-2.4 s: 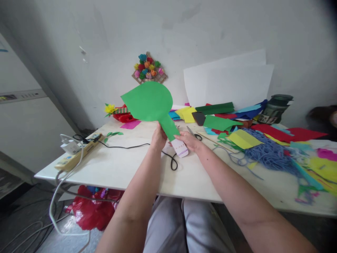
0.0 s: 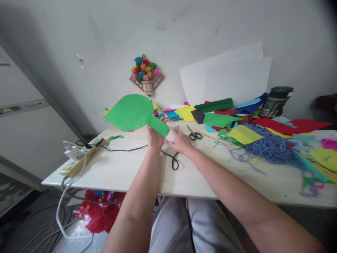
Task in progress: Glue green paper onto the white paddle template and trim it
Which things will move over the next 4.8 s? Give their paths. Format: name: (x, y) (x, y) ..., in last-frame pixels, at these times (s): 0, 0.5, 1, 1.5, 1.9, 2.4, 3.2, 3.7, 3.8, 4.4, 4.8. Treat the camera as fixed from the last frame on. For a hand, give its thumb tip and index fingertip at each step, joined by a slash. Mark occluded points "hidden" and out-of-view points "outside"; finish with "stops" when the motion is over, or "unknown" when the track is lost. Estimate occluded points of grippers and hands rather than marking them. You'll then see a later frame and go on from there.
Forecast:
white paddle template with green paper: (138, 117) (143, 124) (145, 124) (146, 122) (151, 116) (149, 113) (145, 102) (178, 113) (176, 114) stops
left hand: (148, 123)/(157, 117) (160, 125)/(161, 124) (164, 126)/(164, 124) (164, 125)/(166, 125) (155, 125)/(160, 125) (152, 124)/(154, 123) (154, 120)/(156, 120) (164, 129)/(164, 120) (164, 129)/(164, 121) (168, 130)/(171, 124) (173, 129)/(172, 123)
right hand: (169, 141)/(169, 126) (182, 131)/(181, 120) (180, 132)/(181, 119) (179, 132)/(180, 120) (182, 130)/(186, 118) (184, 128)/(188, 115) (184, 124)/(184, 120) unknown

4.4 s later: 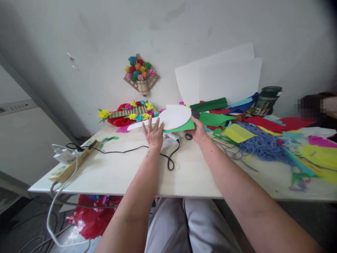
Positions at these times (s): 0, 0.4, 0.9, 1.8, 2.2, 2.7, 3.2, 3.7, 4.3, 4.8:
white paddle template with green paper: (170, 118) (171, 116) (168, 118) (168, 113) (173, 111) (161, 120) (159, 125) (157, 125) (158, 125) (161, 124)
black-handled scissors: (188, 136) (188, 136) (188, 136) (188, 136) (188, 136) (188, 136) (186, 131) (188, 127) (178, 127) (179, 127)
left hand: (163, 130)/(166, 125) (168, 129)/(167, 123) (156, 124)/(158, 129) (169, 123)/(171, 127) (161, 108)/(158, 109) (158, 121)/(158, 120) (157, 127)/(156, 124) (156, 128)/(155, 125) (157, 128)/(157, 126) (161, 127)/(159, 124)
right hand: (191, 117)/(187, 119) (190, 121)/(189, 119) (190, 122)/(188, 120) (185, 119)/(190, 124) (192, 116)/(193, 119) (188, 119)/(188, 124) (189, 136)/(188, 133) (184, 126)/(185, 126) (174, 124)/(175, 129) (174, 122)/(175, 130)

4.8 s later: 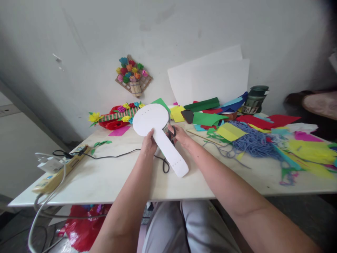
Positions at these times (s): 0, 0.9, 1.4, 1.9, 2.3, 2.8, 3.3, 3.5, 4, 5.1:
right hand: (167, 124)/(168, 132) (169, 123)/(169, 130) (167, 124)/(170, 130) (165, 127)/(170, 129) (167, 125)/(170, 129) (169, 123)/(172, 128) (168, 124)/(172, 128) (169, 124)/(172, 128) (170, 123)/(173, 128) (171, 124)/(175, 129)

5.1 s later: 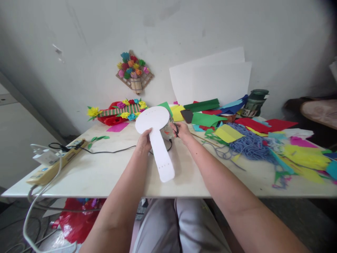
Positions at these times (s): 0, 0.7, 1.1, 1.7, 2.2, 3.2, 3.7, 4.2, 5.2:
left hand: (153, 130)/(154, 127) (151, 129)/(151, 127) (151, 130)/(151, 126) (152, 130)/(151, 126) (150, 130)/(150, 127) (152, 131)/(152, 128) (151, 131)/(152, 128) (153, 132)/(153, 128) (152, 125)/(139, 122)
right hand: (169, 123)/(173, 128) (168, 124)/(171, 128) (170, 123)/(172, 127) (170, 123)/(173, 128) (170, 123)/(174, 128) (171, 123)/(176, 124) (172, 123)/(177, 123) (175, 122)/(179, 122) (175, 123)/(181, 122)

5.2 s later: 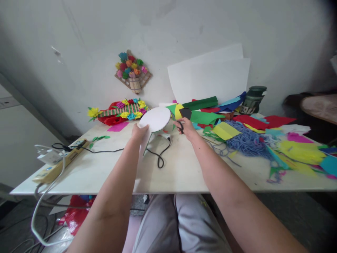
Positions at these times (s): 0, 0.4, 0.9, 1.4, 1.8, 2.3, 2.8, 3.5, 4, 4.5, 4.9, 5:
left hand: (150, 124)/(138, 122) (159, 135)/(145, 123) (154, 133)/(146, 124) (153, 134)/(150, 126) (153, 133)/(149, 125) (151, 133)/(148, 125) (152, 134)/(149, 127) (150, 134)/(147, 125) stops

